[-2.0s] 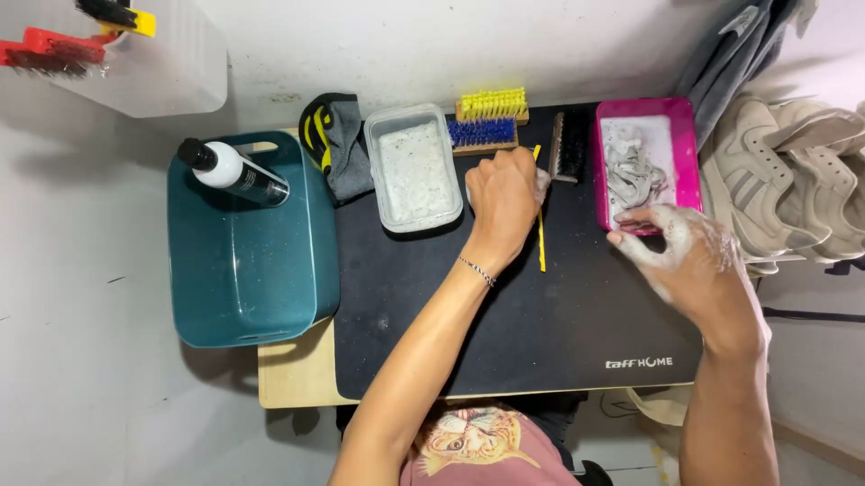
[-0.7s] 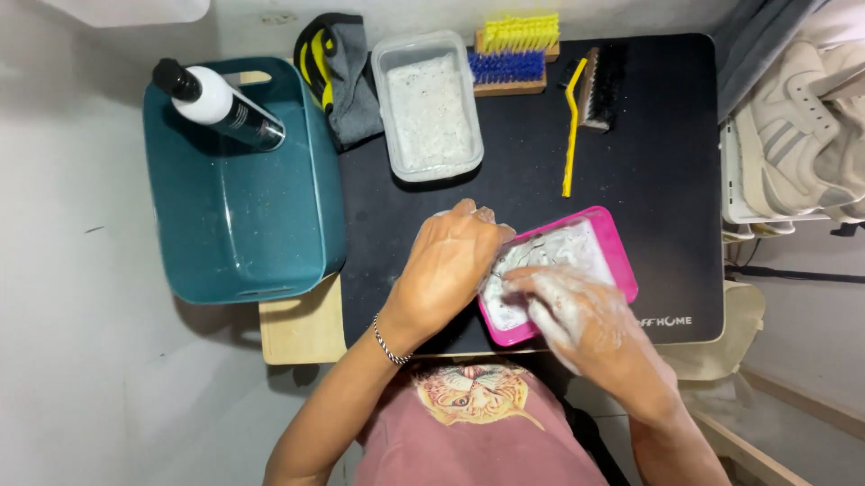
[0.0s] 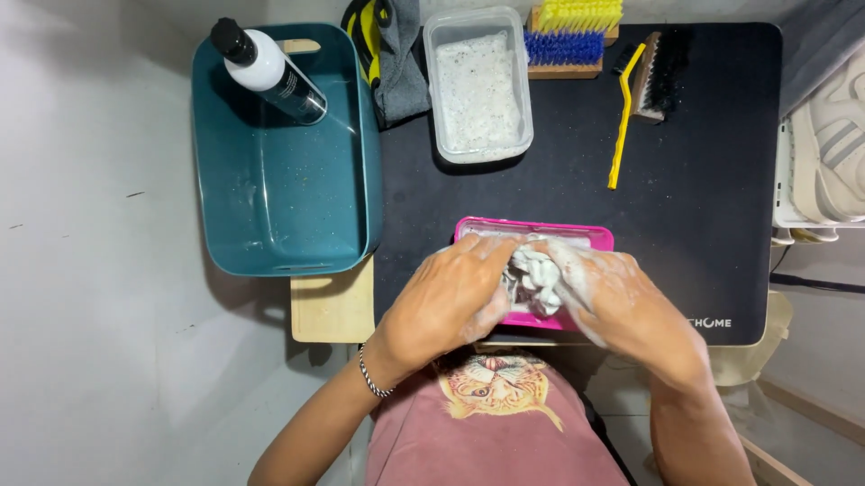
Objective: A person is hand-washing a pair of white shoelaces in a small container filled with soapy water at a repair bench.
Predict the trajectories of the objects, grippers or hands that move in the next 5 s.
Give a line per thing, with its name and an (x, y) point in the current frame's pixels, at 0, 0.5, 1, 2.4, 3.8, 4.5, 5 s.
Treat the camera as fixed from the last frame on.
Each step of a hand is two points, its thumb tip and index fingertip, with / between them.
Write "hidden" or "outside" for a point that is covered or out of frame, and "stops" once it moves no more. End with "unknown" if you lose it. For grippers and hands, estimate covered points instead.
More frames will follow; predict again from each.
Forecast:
left hand: (502, 288)/(516, 248) (495, 254)/(504, 261) (485, 268)/(511, 257) (486, 275)/(502, 268) (473, 284)/(527, 245) (489, 277)/(500, 282) (513, 283)/(514, 247)
right hand: (552, 286)/(539, 250) (529, 298)/(532, 258) (538, 298)/(536, 250) (539, 300)/(524, 252) (550, 298)/(532, 277) (558, 283)/(543, 281) (582, 298)/(554, 266)

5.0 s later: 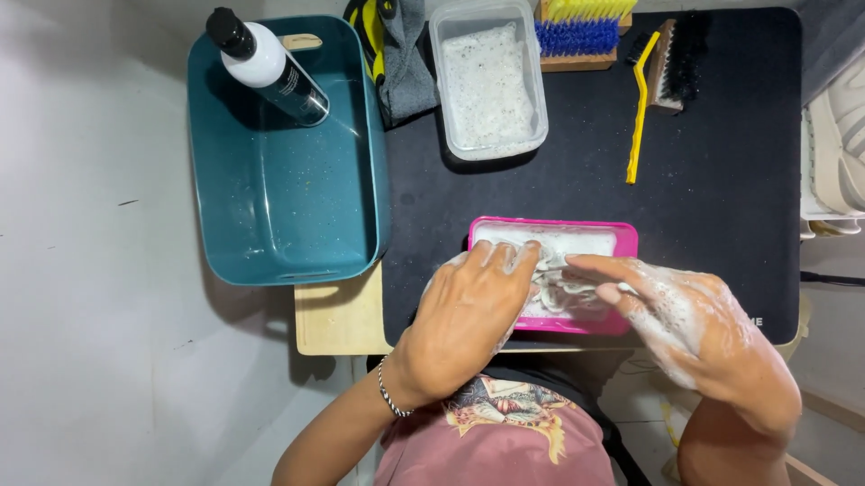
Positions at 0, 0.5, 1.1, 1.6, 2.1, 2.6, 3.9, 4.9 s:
white shoelaces: (556, 281) (561, 292) (570, 281) (602, 281) (688, 252) (563, 271) (573, 267) (587, 281)
left hand: (531, 287)/(530, 249) (513, 294)/(518, 283) (552, 281)/(538, 290) (601, 301)/(602, 279) (563, 301)/(550, 306) (578, 283)/(570, 258) (580, 301)/(576, 295) (583, 278)/(580, 301)
right hand: (611, 299)/(577, 267) (663, 283)/(612, 285) (614, 280)/(594, 275) (582, 315)/(579, 327) (692, 288)/(699, 258) (577, 298)/(579, 300) (595, 300)/(587, 313) (575, 253)/(573, 280)

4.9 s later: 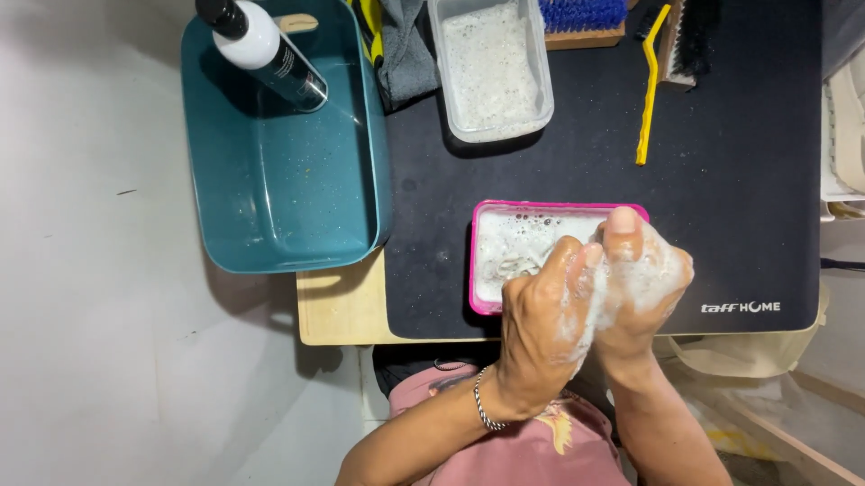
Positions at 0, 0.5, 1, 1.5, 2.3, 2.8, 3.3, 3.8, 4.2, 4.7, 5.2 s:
white shoelaces: (592, 265) (561, 271) (546, 272) (575, 270) (589, 257) (577, 255) (643, 268) (598, 271) (607, 260) (683, 253) (586, 263)
left hand: (588, 260)/(585, 285) (546, 252)/(554, 250) (530, 252)/(547, 229) (581, 295)/(575, 279) (574, 259)/(566, 309) (562, 229)/(564, 270) (585, 267)/(568, 303) (581, 258)/(568, 295) (578, 255)/(590, 221) (554, 259)/(562, 278) (571, 243)/(567, 249)
right hand: (579, 236)/(579, 264) (568, 235)/(576, 241) (562, 285)/(555, 252) (591, 275)/(604, 256) (574, 249)/(595, 235) (613, 203)/(587, 209) (703, 203)/(664, 243) (600, 219)/(612, 264) (636, 224)/(639, 243) (740, 197)/(701, 236) (590, 243)/(621, 286)

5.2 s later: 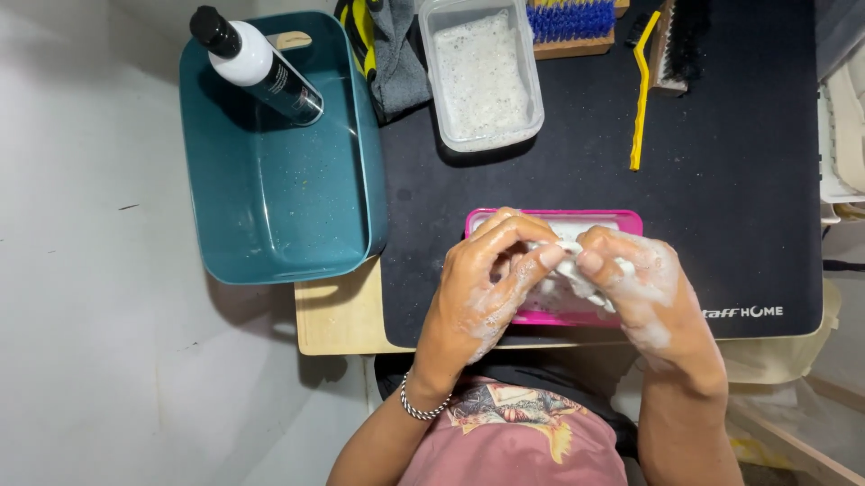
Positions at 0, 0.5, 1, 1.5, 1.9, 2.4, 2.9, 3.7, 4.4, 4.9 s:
white shoelaces: (576, 270) (638, 266) (587, 263) (551, 262) (541, 267) (556, 280) (542, 278) (564, 259) (579, 258) (580, 276)
left hand: (558, 250)/(556, 256) (571, 274)/(560, 283) (555, 266)/(559, 241) (525, 245)/(526, 246) (562, 270)/(550, 240) (512, 263)/(540, 280) (517, 238)/(552, 254) (535, 228)/(542, 220) (584, 261)/(563, 236) (582, 267)/(563, 275)
right hand: (580, 250)/(613, 293) (660, 242)/(659, 266) (630, 235)/(604, 273) (620, 250)/(563, 234) (585, 271)/(585, 263) (643, 249)/(627, 244) (599, 247)/(594, 289) (518, 299)/(560, 222) (614, 248)/(600, 275) (591, 242)/(572, 281)

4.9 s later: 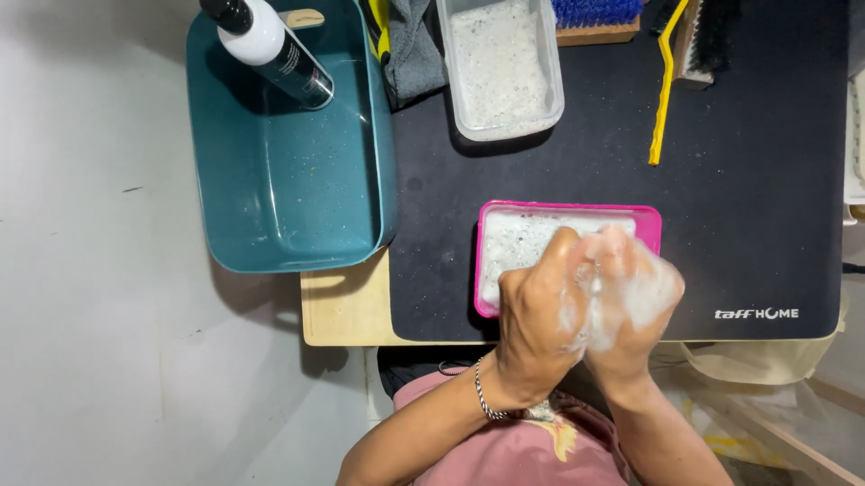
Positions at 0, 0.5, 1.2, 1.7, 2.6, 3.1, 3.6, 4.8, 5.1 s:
white shoelaces: (592, 274) (571, 281) (602, 278) (615, 291) (601, 297) (601, 278) (577, 256) (569, 262) (579, 273)
left hand: (595, 265)/(575, 273) (565, 237)/(554, 274) (593, 280)/(589, 291) (608, 259)/(587, 288) (593, 267)/(571, 295) (602, 261)/(567, 255) (544, 236)/(539, 271) (540, 249)/(561, 244) (556, 255)/(548, 289)
right hand: (605, 240)/(583, 279) (589, 272)/(588, 333) (634, 220)/(638, 293) (634, 256)/(642, 314) (626, 258)/(626, 304) (637, 224)/(630, 281) (561, 314)/(575, 225) (593, 251)/(579, 236) (610, 249)/(604, 290)

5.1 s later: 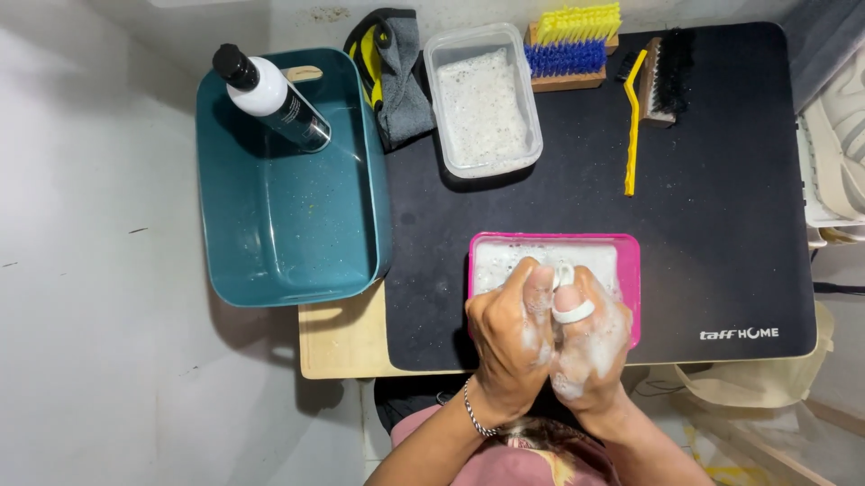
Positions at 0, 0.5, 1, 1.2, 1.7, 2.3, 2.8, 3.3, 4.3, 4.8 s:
white shoelaces: (566, 294) (582, 295) (581, 283) (572, 299) (591, 297) (559, 268) (576, 275) (558, 274) (567, 281) (552, 305)
left hand: (543, 277)/(539, 310) (569, 301)/(551, 356) (567, 302)/(561, 345) (544, 266)/(542, 315) (573, 298)/(564, 345) (587, 295)/(552, 268) (547, 276)/(560, 240) (525, 262)/(538, 275) (529, 270)/(530, 321) (548, 253)/(539, 305)
right hand: (593, 271)/(591, 310) (584, 289)/(580, 296) (588, 259)/(594, 298) (588, 288)/(591, 336) (614, 244)/(607, 306) (547, 298)/(551, 247) (621, 273)/(604, 258) (610, 290)/(580, 233) (595, 280)/(619, 265) (572, 308)/(572, 326)

